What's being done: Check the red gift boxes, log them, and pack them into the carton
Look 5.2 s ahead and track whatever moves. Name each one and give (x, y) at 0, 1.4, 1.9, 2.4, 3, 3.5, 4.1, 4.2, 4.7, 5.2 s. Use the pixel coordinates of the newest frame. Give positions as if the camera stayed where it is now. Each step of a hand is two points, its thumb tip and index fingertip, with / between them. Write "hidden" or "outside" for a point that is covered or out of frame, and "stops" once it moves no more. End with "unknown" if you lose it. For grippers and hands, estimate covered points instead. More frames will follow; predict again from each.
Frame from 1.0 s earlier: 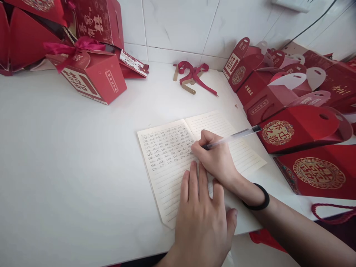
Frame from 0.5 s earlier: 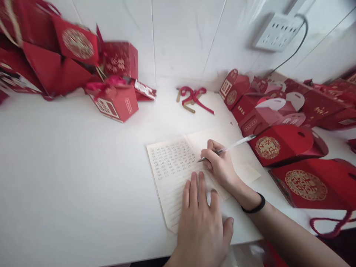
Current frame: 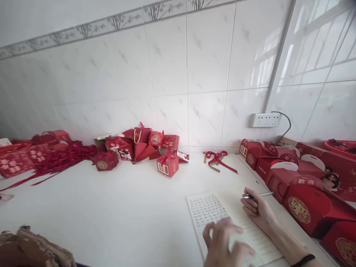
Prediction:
clear pen with black ends: (259, 195) outside outside outside outside outside outside outside outside (234, 258)
small red gift box with ribbon bow: (167, 165) (185, 238) (190, 247) (196, 253) (198, 260) (199, 261) outside outside outside outside
left hand: (235, 244)/(240, 236) outside/(162, 224) (147, 249)/(155, 228) (189, 258)/outside (191, 259)/(188, 266) (192, 261)/(188, 266) (197, 264)/outside (197, 265)/outside (197, 264)/(191, 266) (197, 263)/(200, 262)
right hand: (243, 189)/(252, 200) outside outside outside outside outside outside (211, 256)/(223, 259) (209, 255)/(218, 249) (206, 239)/(212, 234)

